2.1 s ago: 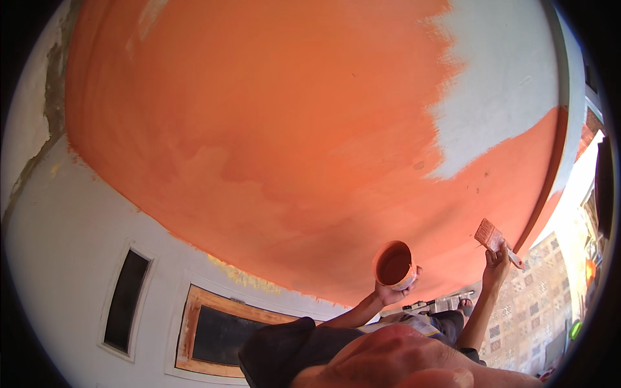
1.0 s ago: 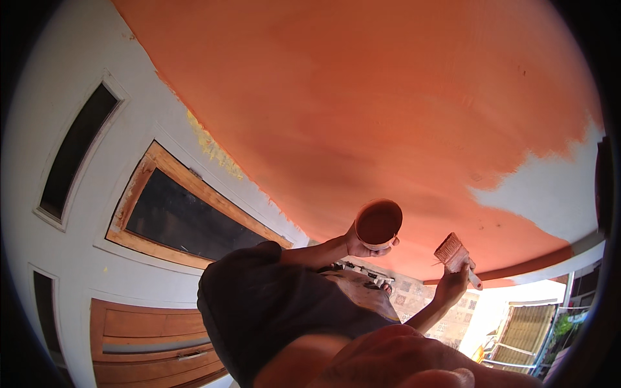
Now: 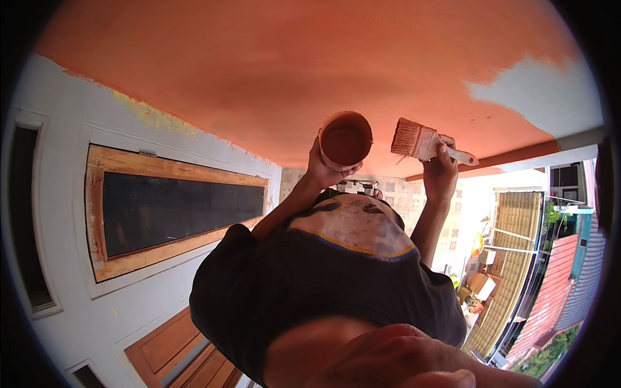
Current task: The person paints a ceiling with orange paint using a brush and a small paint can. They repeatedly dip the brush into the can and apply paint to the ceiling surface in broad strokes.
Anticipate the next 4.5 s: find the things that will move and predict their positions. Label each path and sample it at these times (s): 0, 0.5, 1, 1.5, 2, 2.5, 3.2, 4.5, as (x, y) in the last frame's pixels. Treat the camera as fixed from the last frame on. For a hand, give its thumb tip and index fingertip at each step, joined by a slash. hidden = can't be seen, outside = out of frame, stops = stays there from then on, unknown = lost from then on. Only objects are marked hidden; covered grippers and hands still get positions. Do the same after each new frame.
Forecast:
small can of orange paint: (345, 141) (359, 144) (367, 147) (371, 148) (380, 149) (387, 153) (381, 152) (393, 137)
wide paintbrush: (431, 145) (442, 150) (452, 149) (452, 150) (457, 149) (436, 155) (407, 147) (438, 153)
left hand: (319, 128)/(356, 132) (329, 126)/(366, 134) (337, 126)/(371, 134) (345, 125)/(377, 135) (359, 121)/(391, 135) (372, 122)/(398, 134) (373, 127)/(395, 138) (362, 108)/(395, 124)
right hand: (446, 145)/(437, 137) (457, 152)/(448, 144) (466, 153)/(456, 143) (467, 152)/(460, 142) (471, 152)/(468, 140) (421, 154)/(422, 145) (400, 150)/(402, 138) (422, 137)/(423, 121)

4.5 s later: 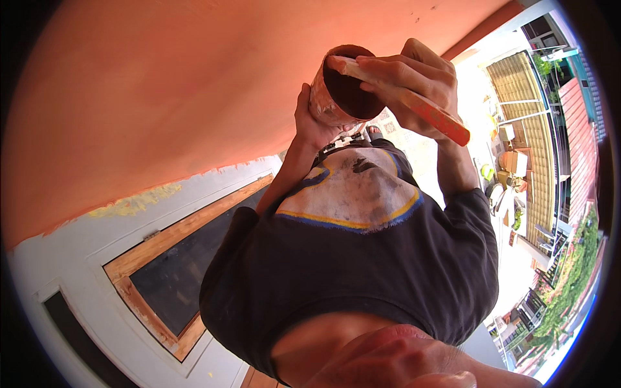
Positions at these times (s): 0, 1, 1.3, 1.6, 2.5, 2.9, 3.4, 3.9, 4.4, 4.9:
small can of orange paint: (344, 87) (333, 87) (323, 91) (318, 93) (308, 84) (314, 84) (328, 88) (317, 100) (311, 113) (307, 132)
wide paintbrush: (393, 92) (382, 60) (356, 60) (351, 55) (336, 56) (364, 54) (378, 56) (398, 50) (401, 52) (404, 52)
left hand: (296, 80)/(339, 73) (290, 88)/(326, 76) (284, 96)/(312, 82) (284, 100)/(312, 86) (278, 100)/(311, 86) (285, 95)/(321, 84) (297, 86)/(339, 79) (293, 101)/(333, 90) (290, 113)/(329, 100) (283, 136)/(316, 116)
right hand: (366, 83)/(353, 69) (360, 63)/(361, 58) (344, 67)/(347, 65) (334, 64)/(340, 59) (324, 65)/(330, 67) (362, 53)/(358, 51) (390, 46)/(390, 45) (416, 44)/(408, 42) (413, 48)/(405, 44) (419, 48)/(409, 46)

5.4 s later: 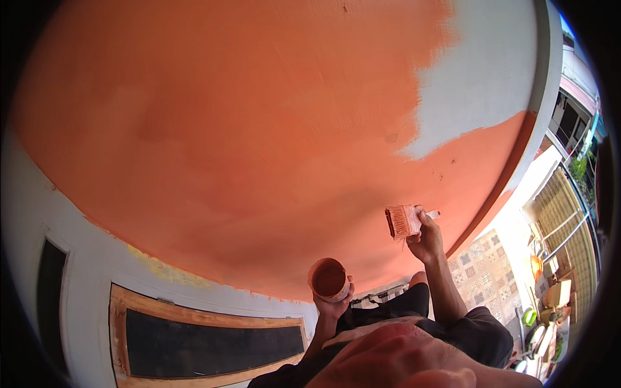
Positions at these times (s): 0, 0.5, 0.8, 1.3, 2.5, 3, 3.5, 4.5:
small can of orange paint: (329, 280) (333, 280) (331, 282) (330, 283) (325, 286) (322, 287) (313, 284) (274, 268)
wide paintbrush: (411, 220) (414, 219) (411, 218) (413, 216) (421, 215) (435, 196) (438, 180) (487, 113)
left hand: (316, 281)/(337, 270) (320, 282)/(342, 274) (319, 286)/(341, 276) (312, 283)/(341, 272) (310, 289)/(335, 275) (303, 289)/(332, 275) (298, 284)/(325, 270) (277, 262)/(283, 243)
right hand: (421, 212)/(418, 211) (423, 213)/(420, 213) (420, 211)/(417, 210) (423, 210)/(418, 209) (430, 208)/(420, 206) (444, 192)/(435, 174) (448, 177)/(440, 159) (496, 116)/(484, 97)

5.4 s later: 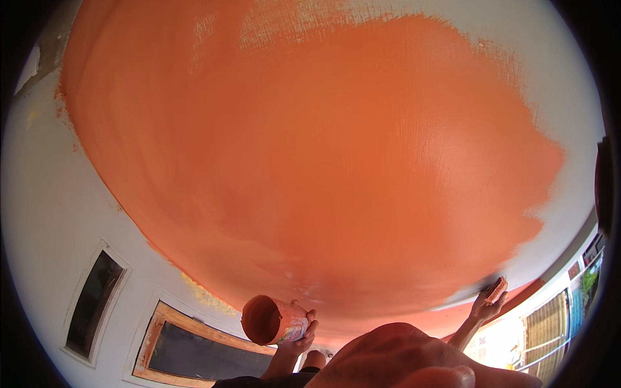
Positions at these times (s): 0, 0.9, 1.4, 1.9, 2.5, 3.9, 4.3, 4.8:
small can of orange paint: (274, 321) (287, 295) (293, 291) (290, 288) (277, 285) (250, 287) (255, 287) (250, 284)
wide paintbrush: (495, 292) (534, 278) (535, 260) (551, 209) (510, 35) hidden (150, 122) hidden
left hand: (287, 312)/(295, 301) (296, 294)/(321, 276) (288, 291)/(328, 280) (275, 287)/(318, 278) (264, 287)/(308, 272) (239, 287)/(281, 278) (241, 289)/(282, 280) (235, 286)/(273, 276)
right hand: (507, 293)/(504, 280) (536, 273)/(538, 264) (549, 260)/(540, 244) (563, 213)/(554, 196) (510, 29)/(510, 5) unknown

